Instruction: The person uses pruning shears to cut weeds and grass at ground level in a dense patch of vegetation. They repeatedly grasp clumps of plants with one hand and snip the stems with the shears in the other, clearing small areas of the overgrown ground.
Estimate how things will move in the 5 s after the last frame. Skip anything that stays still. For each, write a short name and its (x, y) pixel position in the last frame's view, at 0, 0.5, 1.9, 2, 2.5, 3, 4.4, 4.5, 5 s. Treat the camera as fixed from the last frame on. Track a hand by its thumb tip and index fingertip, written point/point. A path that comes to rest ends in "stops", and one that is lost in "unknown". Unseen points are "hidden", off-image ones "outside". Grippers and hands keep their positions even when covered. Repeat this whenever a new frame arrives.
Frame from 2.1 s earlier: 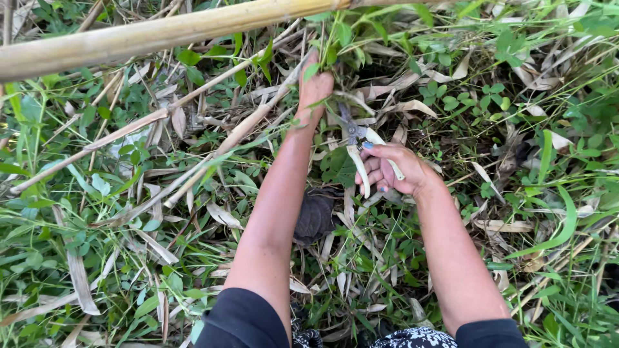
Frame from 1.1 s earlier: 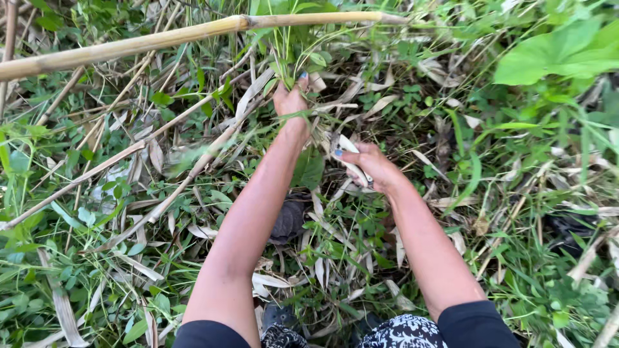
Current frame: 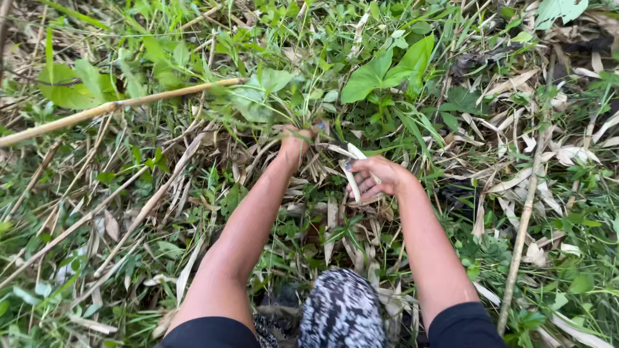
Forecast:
white-handled pruning shears: (348, 160) (369, 147) (398, 165) (394, 167) (379, 173) (383, 174) (362, 192) (362, 189) (370, 189)
bunch of leafy weeds: (285, 97) (297, 118) (346, 95) (341, 92) (316, 94) (308, 95) (309, 103) stops
left hand: (317, 132)/(313, 138) (336, 157)/(324, 159) (370, 146)/(357, 145) (361, 137)/(357, 140) (351, 132)/(354, 127) (345, 129)/(340, 127) (338, 135)/(340, 133) (336, 135)/(340, 133) (330, 139)/(331, 141)
right hand: (351, 168)/(349, 176) (376, 162)/(370, 162) (404, 186)/(394, 182) (402, 188)/(391, 184) (383, 186)/(376, 186) (382, 183)/(380, 180) (362, 186)/(356, 196) (360, 187)/(357, 198) (370, 196)/(367, 201)

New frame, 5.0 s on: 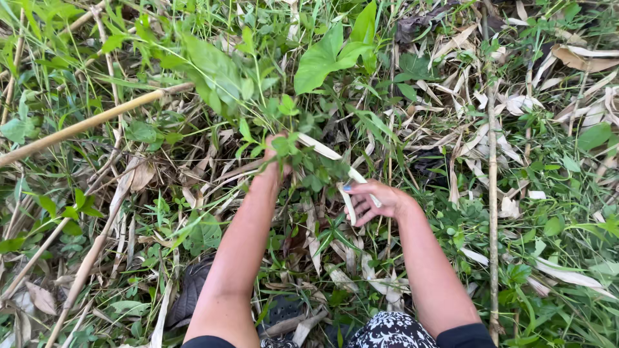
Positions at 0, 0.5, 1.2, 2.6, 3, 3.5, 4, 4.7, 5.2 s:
white-handled pruning shears: (345, 181) (342, 188) (343, 174) (362, 145) (319, 179) (322, 184) (325, 176) (291, 180) (317, 166)
bunch of leafy weeds: (253, 102) (233, 106) (230, 111) (230, 125) (233, 125) (231, 128) (235, 141) (176, 174) (225, 164)
left hand: (289, 134)/(290, 136) (269, 138)/(271, 140) (258, 143)/(261, 146) (246, 156)/(249, 162) (247, 158)/(250, 164) (247, 155)/(252, 165) (256, 172)/(261, 180) (171, 231)/(157, 226) (253, 194)/(251, 193)
right hand: (347, 189)/(344, 194) (356, 198)/(346, 207) (338, 184)/(338, 184) (354, 160)/(347, 160) (323, 187)/(324, 195) (326, 191)/(327, 200) (328, 186)/(328, 185) (306, 185)/(305, 193) (327, 175)/(321, 180)

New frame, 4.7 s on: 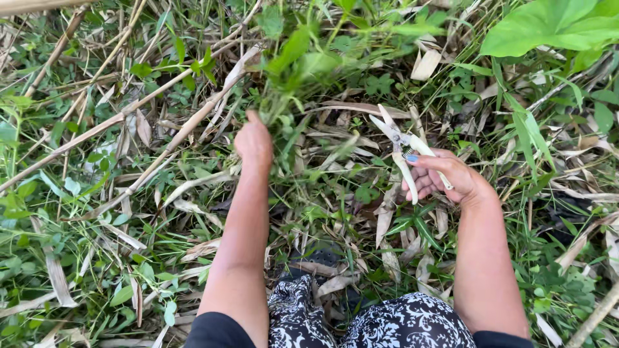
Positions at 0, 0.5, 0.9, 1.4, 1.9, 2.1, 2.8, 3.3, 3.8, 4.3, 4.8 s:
white-handled pruning shears: (402, 145) (435, 145) (459, 150) (436, 143) (448, 157) (449, 171) outside (459, 141) (428, 138) (482, 148) (474, 174)
bunch of leafy weeds: (290, 77) (349, 93) (335, 104) stops
bunch of grass and broad leaves: hidden hidden hidden hidden hidden hidden (463, 67) (454, 47) (438, 42) (439, 133) (427, 117)
left hand: (256, 129)/(246, 117) (350, 136)/(347, 134) (418, 113)/(413, 114) (402, 75)/(406, 70) (445, 106)/(448, 91) (447, 108)/(451, 107) (454, 84)/(451, 98) (442, 67)/(433, 87) (433, 60)/(428, 76) (431, 148)/(428, 161) (418, 137)/(425, 139)
right hand: (417, 159)/(406, 166) (442, 160)/(427, 161) (464, 167)/(445, 168) (448, 160)/(426, 162) (457, 173)/(437, 176) (458, 191)/(440, 194) outside (473, 149)/(460, 159) (441, 145)/(430, 151) (499, 156)/(477, 162) (492, 187)/(475, 189)

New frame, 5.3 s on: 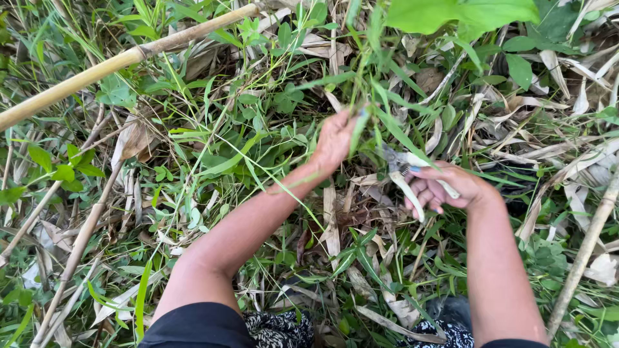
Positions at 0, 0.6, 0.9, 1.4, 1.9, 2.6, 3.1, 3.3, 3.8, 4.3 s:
white-handled pruning shears: (399, 163) (413, 126) (434, 128) (479, 116) (438, 117) (424, 118) (422, 115) (422, 116) (474, 125) (487, 117)
bunch of grass and broad leaves: (368, 87) (338, 50) (390, 44) (457, 47) (353, 32) (351, 35) (353, 33) (337, 25) (414, 60) (444, 66)
left hand: (362, 117)/(370, 108) (344, 71)/(346, 68) (388, 62)/(393, 53) (413, 71)/(413, 68) (381, 50)/(383, 49) (380, 56)/(385, 61) (383, 60)/(386, 73) (357, 48)/(363, 64) (411, 105)/(416, 96) (436, 129)/(435, 111)
right hand: (419, 170)/(406, 179) (434, 141)/(417, 149) (462, 140)/(440, 151) (510, 138)/(475, 140) (448, 133)/(434, 139) (429, 123)/(420, 125) (431, 129)/(419, 132) (426, 128)/(419, 125) (493, 141)/(474, 146) (494, 135)/(482, 134)

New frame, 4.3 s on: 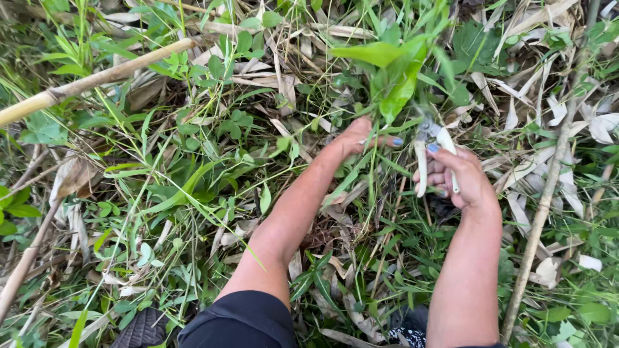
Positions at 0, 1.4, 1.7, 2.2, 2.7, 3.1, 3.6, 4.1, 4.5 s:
white-handled pruning shears: (429, 134) (374, 164) (380, 176) (359, 178) (383, 164) (394, 165) (356, 182) (344, 170) (332, 170)
bunch of grass and broad leaves: (392, 85) (304, 75) (299, 75) (305, 71) (261, 61) (375, 94) (292, 62) (267, 55) (260, 54)
left hand: (391, 145)/(389, 127) (334, 123)/(339, 122) (322, 117)/(328, 128) (328, 112)/(328, 132) (286, 104)/(286, 109) (346, 150)/(343, 141) (310, 111)/(306, 98) (288, 97)/(284, 87) (281, 86)/(275, 77)
right hand: (436, 151)/(427, 150) (387, 178)/(380, 183) (397, 190)/(387, 195) (377, 186)/(370, 197) (406, 176)/(393, 186) (410, 175)/(396, 183) (375, 187)/(367, 201) (364, 181)/(357, 188) (349, 176)/(340, 190)

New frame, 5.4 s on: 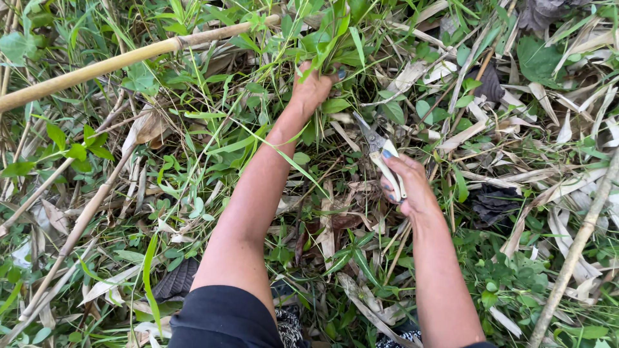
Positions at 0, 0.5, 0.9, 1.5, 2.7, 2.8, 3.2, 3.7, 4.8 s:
white-handled pruning shears: (380, 149) (404, 132) (399, 110) (366, 140) (370, 145) (368, 145) (376, 145) (371, 147) (350, 145)
bunch of grass and broad leaves: (327, 43) (326, 37) (321, 42) (300, 38) (314, 52) (315, 52) (312, 53) (309, 52) (264, 46)
left hand: (338, 75)/(337, 63) (337, 68)/(333, 60) (326, 87)/(321, 82) (308, 72)/(305, 62) (340, 95)/(337, 93) (339, 95)/(336, 93) (334, 93)/(328, 95) (330, 93)/(330, 90) (271, 96)/(273, 90)
right hand: (386, 158)/(381, 159) (413, 145)/(397, 154) (401, 119)/(393, 124) (374, 147)/(365, 160) (383, 152)/(371, 164) (379, 152)/(370, 163) (385, 154)/(381, 155) (383, 155)/(376, 166) (359, 150)/(353, 152)

